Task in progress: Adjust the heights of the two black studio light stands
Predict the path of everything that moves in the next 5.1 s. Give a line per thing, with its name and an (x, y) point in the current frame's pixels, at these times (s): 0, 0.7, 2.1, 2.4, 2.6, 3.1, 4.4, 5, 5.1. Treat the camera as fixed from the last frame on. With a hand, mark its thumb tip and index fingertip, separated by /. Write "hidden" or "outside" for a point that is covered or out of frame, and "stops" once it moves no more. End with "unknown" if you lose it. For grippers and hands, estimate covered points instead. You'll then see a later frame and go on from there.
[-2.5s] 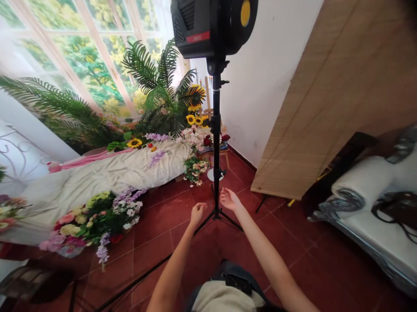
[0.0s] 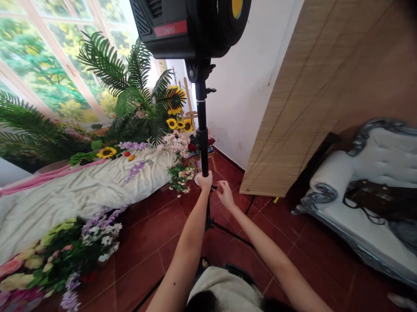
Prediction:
black light stand with yellow-chip LED light: (203, 139) (202, 139) (203, 140) (201, 160) (203, 165) (203, 169) stops
left hand: (210, 171)/(210, 176) (210, 170)/(210, 176) (211, 183)/(208, 181) unknown
right hand: (215, 190)/(217, 186) (218, 205)/(215, 201) (196, 146)/(201, 134) (199, 170)/(203, 160) (200, 175)/(205, 164) (201, 176)/(205, 166) (212, 185)/(213, 183) (214, 188)/(216, 185) (215, 188)/(216, 185)

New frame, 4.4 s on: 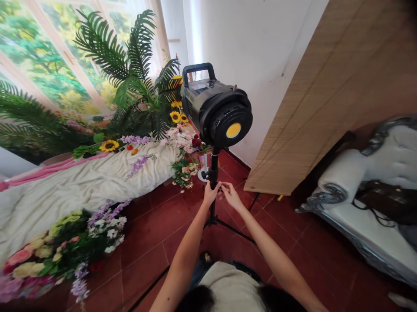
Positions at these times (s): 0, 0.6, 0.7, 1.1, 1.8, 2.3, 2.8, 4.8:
right hand: (222, 187)/(222, 184) (224, 190)/(225, 187) (225, 191)/(225, 187) (225, 188)/(225, 191) (223, 189)/(225, 191) (247, 220)/(245, 227) (264, 238)/(259, 240) unknown

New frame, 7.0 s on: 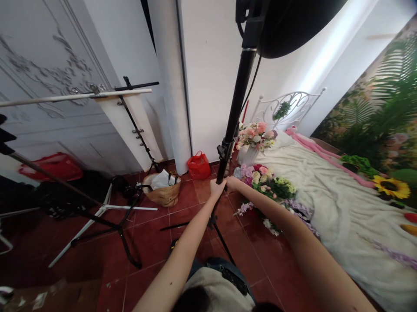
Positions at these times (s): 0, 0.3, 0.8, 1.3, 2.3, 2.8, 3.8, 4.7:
black light stand with dome reflector lamp: (225, 150) (226, 149) (224, 149) (226, 148) (225, 149) (225, 152) (228, 139) (221, 171)
left hand: (225, 181)/(224, 184) (226, 181)/(224, 185) (226, 181)/(225, 184) (226, 181)/(225, 184) (226, 181)/(224, 185) (225, 181)/(223, 186) (228, 183)/(225, 180) (224, 193)/(222, 188)

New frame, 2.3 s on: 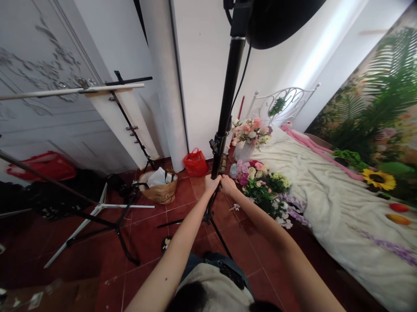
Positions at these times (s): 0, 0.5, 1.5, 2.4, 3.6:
black light stand with dome reflector lamp: (219, 144) (220, 147) (222, 134) (216, 167) (216, 170)
left hand: (221, 176)/(219, 180) (220, 177)/(218, 181) (222, 178)/(219, 175) (219, 188)/(217, 183) (218, 189)/(216, 182)
right hand: (221, 185)/(220, 180) (223, 186)/(220, 182) (212, 139)/(224, 123) (209, 177)/(216, 169) (221, 181)/(217, 181)

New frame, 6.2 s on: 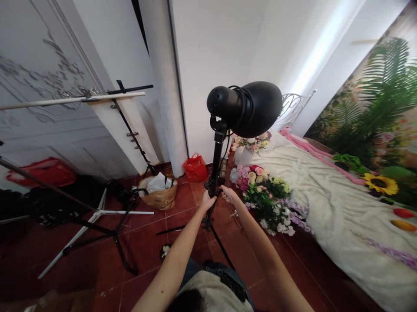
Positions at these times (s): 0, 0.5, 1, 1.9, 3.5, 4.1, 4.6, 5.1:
black light stand with dome reflector lamp: (214, 177) (215, 179) (213, 173) (212, 211) stops
left hand: (216, 197)/(216, 191) (216, 199)/(216, 194) (220, 196)/(218, 190) outside unknown
right hand: (221, 186)/(224, 192) (231, 209)/(230, 215) outside unknown

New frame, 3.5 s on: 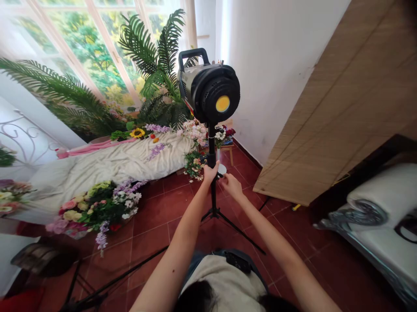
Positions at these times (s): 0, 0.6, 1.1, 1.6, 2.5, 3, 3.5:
black light stand with yellow-chip LED light: (212, 159) (212, 158) (212, 158) (211, 155) (210, 132) stops
right hand: (220, 181)/(221, 179) (222, 178)/(222, 175) (221, 166)/(221, 160) (207, 165)/(210, 156) (203, 141)/(207, 129) (219, 171)/(222, 175) (220, 172)/(222, 179)

